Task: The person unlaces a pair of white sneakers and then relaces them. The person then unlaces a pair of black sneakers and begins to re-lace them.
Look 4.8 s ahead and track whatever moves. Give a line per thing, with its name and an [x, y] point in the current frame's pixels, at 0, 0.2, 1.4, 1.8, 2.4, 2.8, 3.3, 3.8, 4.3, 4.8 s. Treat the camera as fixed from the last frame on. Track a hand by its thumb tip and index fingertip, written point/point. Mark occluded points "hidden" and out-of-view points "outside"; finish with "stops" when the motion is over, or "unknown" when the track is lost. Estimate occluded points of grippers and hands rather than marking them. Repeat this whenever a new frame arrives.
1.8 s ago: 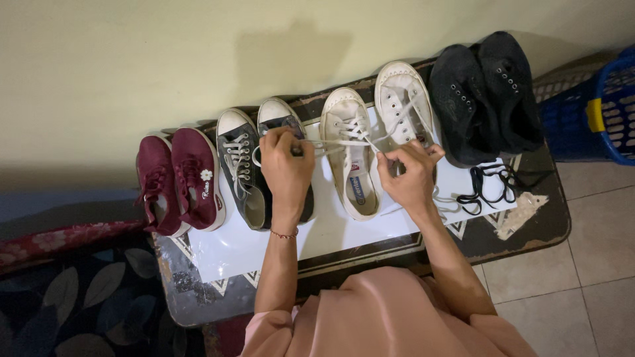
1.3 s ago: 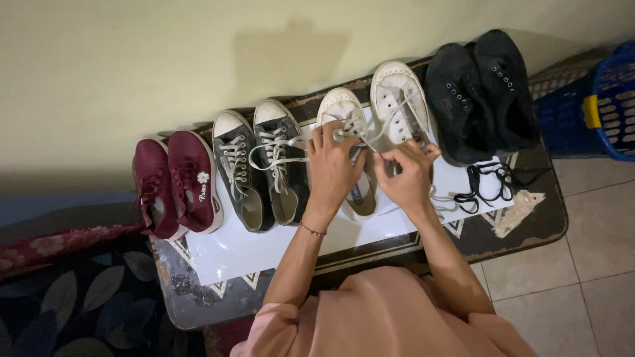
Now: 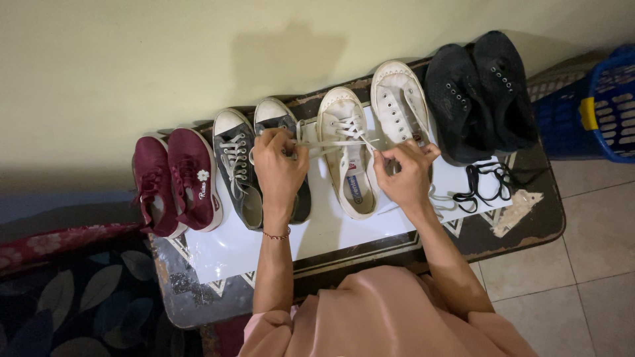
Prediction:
white shoelace: [337, 139] [335, 139] [330, 137] [339, 139] [338, 139] [341, 139] [349, 140] [343, 138] [343, 136] [352, 138]
left hand: [297, 145]/[291, 149] [294, 147]/[290, 148] [341, 176]/[333, 163] [338, 175]/[329, 163] [339, 176]/[329, 163] [340, 177]/[328, 162] [336, 176]/[328, 163] [338, 176]/[332, 165] [337, 176]/[325, 162] [338, 177]/[326, 162]
right hand: [376, 154]/[383, 163] [377, 152]/[384, 162] [346, 158]/[347, 146] [374, 139]/[380, 146] [353, 161]/[353, 144] [362, 151]/[367, 153] [411, 138]/[417, 144] [360, 159]/[361, 142] [348, 160]/[351, 146] [372, 151]/[378, 157]

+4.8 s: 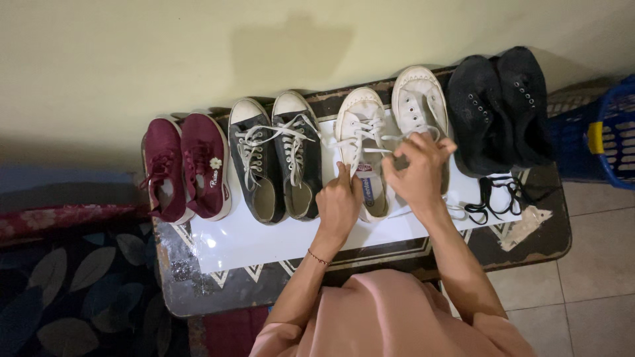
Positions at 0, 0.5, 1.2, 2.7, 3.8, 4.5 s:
left hand: [353, 176]/[341, 160] [353, 176]/[342, 161] [356, 164]/[349, 159] [335, 135]/[332, 131] [318, 135]/[315, 136] [383, 144]/[377, 138]
right hand: [391, 154]/[395, 159] [442, 142]/[447, 157] [394, 156]/[401, 164] [395, 157]/[402, 170] stops

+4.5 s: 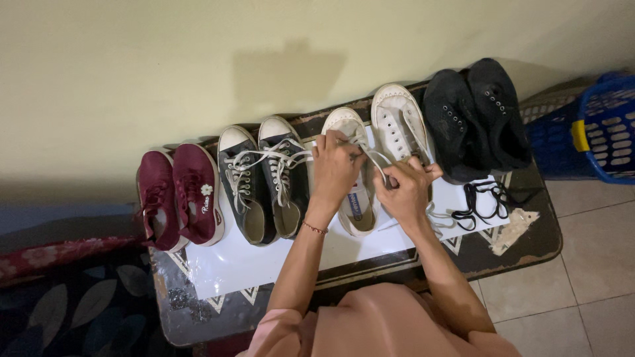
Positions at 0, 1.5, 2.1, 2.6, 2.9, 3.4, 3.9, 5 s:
white shoelace: [349, 147] [318, 154] [336, 150] [337, 151] [342, 152] [338, 151] [347, 149] [352, 149]
left hand: [363, 158]/[357, 153] [240, 169]/[236, 174] [352, 199]/[330, 175] [338, 197]/[328, 178] stops
right hand: [376, 171]/[384, 182] [377, 169]/[386, 182] [352, 175]/[347, 157] [348, 158]/[352, 159] [385, 146]/[389, 150] [345, 170]/[347, 156] [381, 152]/[387, 154] [358, 167]/[367, 168]

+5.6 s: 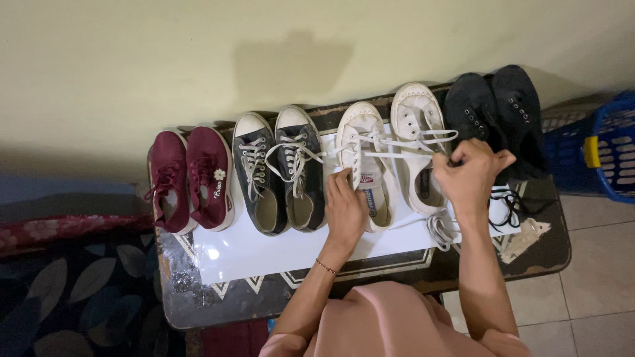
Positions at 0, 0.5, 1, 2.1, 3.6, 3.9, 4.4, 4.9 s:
white canvas sneaker: [365, 167] [365, 165] [370, 168] [375, 169] [376, 163] stops
white shoelace: [392, 145] [402, 146] [401, 144] [403, 138] [398, 131] [392, 131] [388, 133] [382, 130]
left hand: [357, 190]/[348, 171] [357, 189]/[348, 169] [375, 159]/[366, 145] [368, 140]/[365, 137] [385, 135]/[379, 134] [374, 128]/[365, 131] [383, 146]/[375, 139] [380, 137]/[366, 130]
right hand: [442, 156]/[456, 169] [482, 156]/[486, 170] [392, 179]/[405, 166] [400, 163]/[401, 161] [406, 159]/[407, 159] stops

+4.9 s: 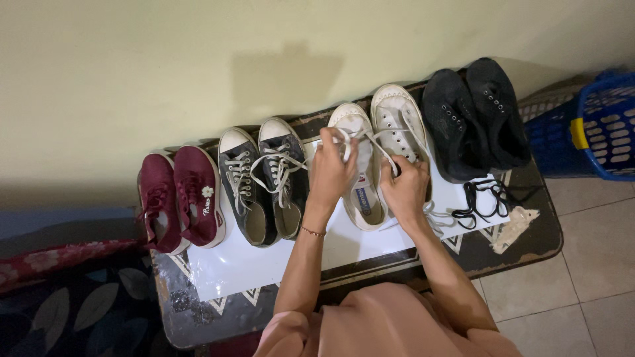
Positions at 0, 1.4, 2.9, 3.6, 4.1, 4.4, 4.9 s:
white shoelace: [357, 137] [320, 145] [330, 145] [324, 145] [354, 143] [356, 142] [350, 141]
left hand: [356, 144]/[342, 138] [337, 171]/[311, 154] [334, 189]/[325, 168] [336, 188]/[328, 168] stops
right hand: [385, 164]/[388, 159] [380, 169]/[380, 152] [386, 129]/[387, 127] [347, 154]/[350, 150] [432, 139]/[436, 140] [441, 138]/[455, 122] [352, 154]/[356, 154]

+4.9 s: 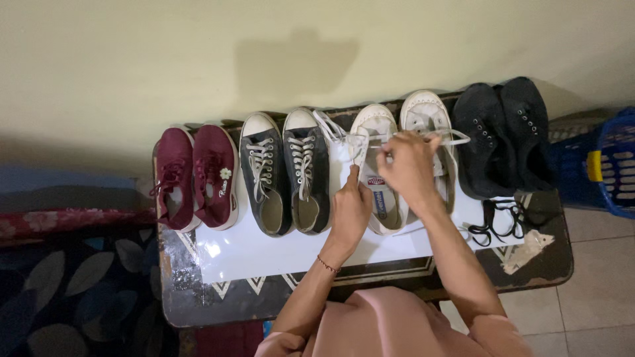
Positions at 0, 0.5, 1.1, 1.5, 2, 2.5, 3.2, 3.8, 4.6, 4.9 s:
white shoelace: [379, 140] [385, 143] [416, 140] [425, 144] [401, 132] [404, 113] [480, 98] [446, 133] [434, 130] [440, 133]
left hand: [362, 185]/[353, 164] [360, 185]/[352, 166] [360, 187]/[353, 166] [376, 187]/[360, 159] [377, 193]/[365, 152] [375, 198]/[368, 155] [376, 199]/[367, 155] [370, 193]/[362, 154] stops
right hand: [380, 153]/[383, 154] [438, 154]/[451, 163] [502, 142]/[514, 142] [376, 150]/[379, 137] [395, 133]/[396, 132] [424, 77]/[425, 78] [606, 47]/[597, 51] [385, 142]/[390, 126] [452, 131]/[462, 133] [486, 134]/[496, 140]

